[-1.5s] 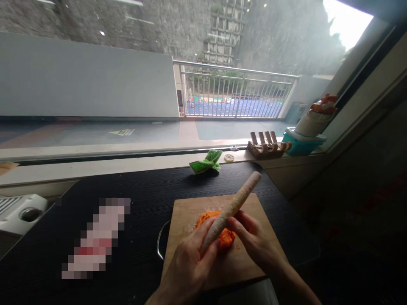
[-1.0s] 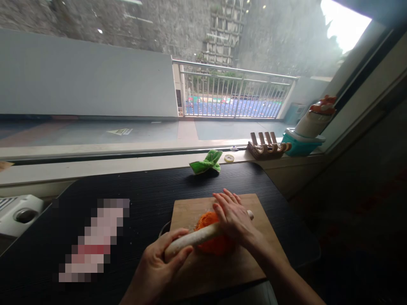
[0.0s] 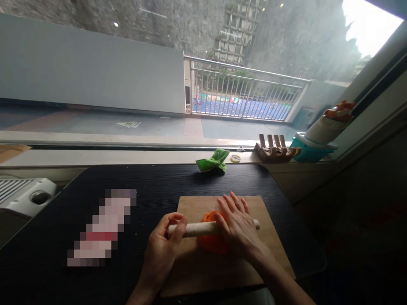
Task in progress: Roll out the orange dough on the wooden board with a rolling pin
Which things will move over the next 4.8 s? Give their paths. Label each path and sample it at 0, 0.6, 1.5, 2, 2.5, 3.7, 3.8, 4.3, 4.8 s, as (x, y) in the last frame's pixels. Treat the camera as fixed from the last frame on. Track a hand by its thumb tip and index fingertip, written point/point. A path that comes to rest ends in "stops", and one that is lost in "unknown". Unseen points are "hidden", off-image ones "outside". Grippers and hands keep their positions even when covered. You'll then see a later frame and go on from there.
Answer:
wooden rolling pin: (213, 228) (212, 220) (209, 217) (209, 233) (210, 241) (212, 226) (209, 219) (215, 220) (213, 227)
left hand: (186, 218)/(184, 219) (185, 219)/(183, 219) (182, 230)/(181, 222) (184, 268)/(187, 247) (186, 281)/(191, 257) (179, 247)/(191, 227) (181, 236)/(189, 219) (179, 224)/(196, 207) (180, 234)/(195, 215)
right hand: (217, 209)/(218, 196) (215, 202)/(216, 193) (211, 195)/(211, 186) (205, 209)/(200, 197) (201, 214)/(194, 196) (218, 206)/(220, 192) (216, 201)/(219, 190) (222, 232)/(232, 211) (222, 224)/(230, 204)

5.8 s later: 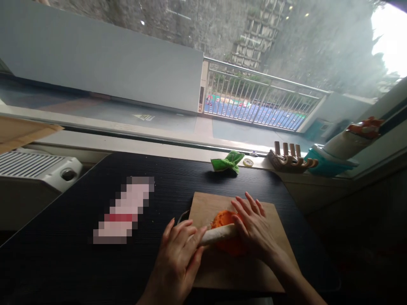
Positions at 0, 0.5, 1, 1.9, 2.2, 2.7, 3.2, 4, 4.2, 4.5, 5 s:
wooden rolling pin: (225, 232) (221, 226) (215, 215) (217, 218) (223, 235) (222, 240) (213, 236) (226, 254) (216, 237) (227, 255) (225, 252)
left hand: (195, 241)/(206, 224) (191, 235)/(201, 219) (189, 228)/(196, 214) (195, 224)/(202, 213) (199, 234)/(208, 219) (193, 264)/(206, 245) (191, 274)/(200, 250) (200, 285)/(209, 261) (194, 266)/(205, 245) (201, 278)/(210, 258) (193, 268)/(203, 249)
right hand: (231, 208)/(229, 196) (226, 202)/(226, 192) (214, 194)/(215, 186) (223, 203)/(225, 191) (225, 226)/(228, 207) (224, 224)/(221, 206) (204, 213)/(200, 200) (229, 246)/(225, 219) (220, 227)/(219, 208) (234, 250)/(231, 224) (232, 254)/(233, 224)

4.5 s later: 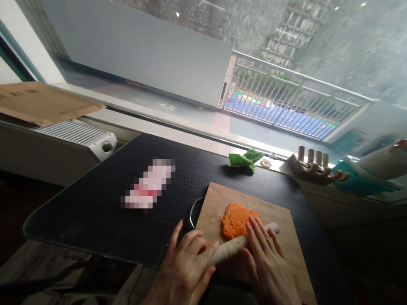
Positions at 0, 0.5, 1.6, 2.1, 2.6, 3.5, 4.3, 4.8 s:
wooden rolling pin: (237, 246) (236, 242) (229, 225) (229, 223) (235, 232) (239, 225) (243, 223) (243, 224)
left hand: (211, 259)/(221, 243) (205, 248)/(216, 234) (201, 238)/(211, 226) (202, 229)/(210, 219) (203, 234)/(214, 223) (209, 232)/(217, 218) (219, 215)/(221, 205) (221, 223)/(226, 212)
right hand: (243, 243)/(243, 218) (240, 246)/(245, 219) (233, 230)/(235, 206) (233, 221)/(234, 201) (238, 196)/(237, 185) (239, 203)/(238, 190) (250, 196)/(252, 183) (255, 194)/(257, 182)

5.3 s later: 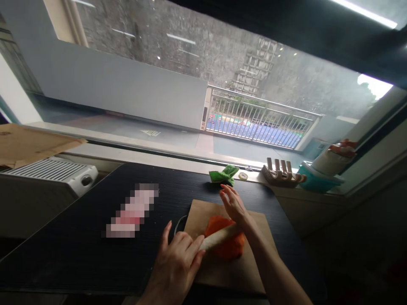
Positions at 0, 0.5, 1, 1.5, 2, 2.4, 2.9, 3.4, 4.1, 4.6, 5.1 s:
wooden rolling pin: (221, 236) (213, 234) (209, 236) (204, 240) (204, 241) (216, 247) (215, 250) (238, 240) (231, 247) stops
left hand: (200, 250)/(208, 240) (197, 258)/(205, 239) (197, 268)/(203, 243) (191, 270)/(198, 246) (194, 277)/(199, 249) outside/(221, 262) (217, 219)/(221, 219) (241, 211)/(241, 203) (223, 226)/(222, 212) (219, 240)/(219, 219) (219, 237)/(216, 215)
right hand: (223, 196)/(221, 188) (215, 204)/(213, 196) (204, 203)/(202, 195) (199, 203)/(199, 194) (196, 202)/(196, 191) (201, 199)/(206, 186) (222, 272)/(225, 243) (254, 272)/(246, 263) (257, 268)/(248, 251) (263, 275)/(251, 253) (262, 274)/(249, 254)

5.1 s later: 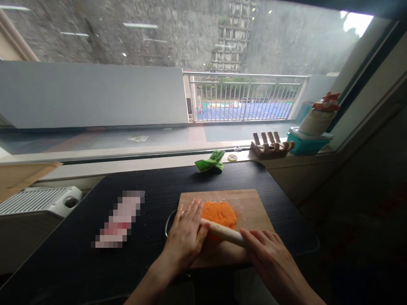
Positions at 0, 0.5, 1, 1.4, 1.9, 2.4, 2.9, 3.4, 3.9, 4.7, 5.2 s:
wooden rolling pin: (221, 230) (229, 220) (232, 229) (231, 232) (231, 240) (227, 244) (226, 241) (223, 238) (222, 239) (209, 219) (207, 218)
left hand: (208, 223)/(204, 203) (216, 201)/(213, 191) (218, 222)/(216, 203) (218, 233)/(214, 210) (219, 231)/(216, 209) (217, 246)/(216, 220) (200, 248)/(205, 228) (195, 250)/(204, 230) (195, 254)/(203, 238) (190, 238)/(194, 224) (189, 237)/(194, 225)
right hand: (252, 246)/(238, 231) (259, 228)/(247, 218) (261, 227)/(248, 217) (264, 236)/(252, 224) (259, 247)/(252, 231) (246, 230)/(242, 218) (229, 222)/(227, 207) (222, 217)/(223, 200) (220, 220)/(218, 201) (207, 192)/(208, 181) (202, 193)/(202, 181)

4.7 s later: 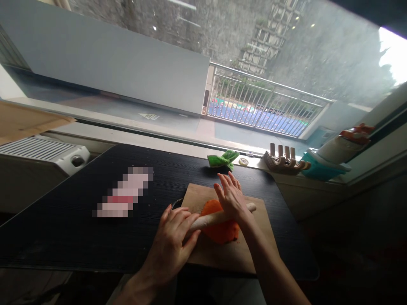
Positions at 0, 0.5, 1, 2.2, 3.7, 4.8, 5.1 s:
wooden rolling pin: (216, 218) (214, 216) (213, 214) (210, 227) (212, 227) (217, 236) (214, 218)
left hand: (194, 232)/(201, 219) (194, 231)/(202, 220) (192, 229)/(200, 218) (185, 241)/(192, 225) (199, 262)/(209, 245) (198, 266)/(211, 249) (194, 235)/(200, 219)
right hand: (218, 189)/(220, 178) (213, 189)/(214, 178) (211, 187)/(212, 176) (212, 206)/(209, 194) (206, 188)/(204, 182) (226, 205)/(224, 193) (232, 204)/(231, 195)

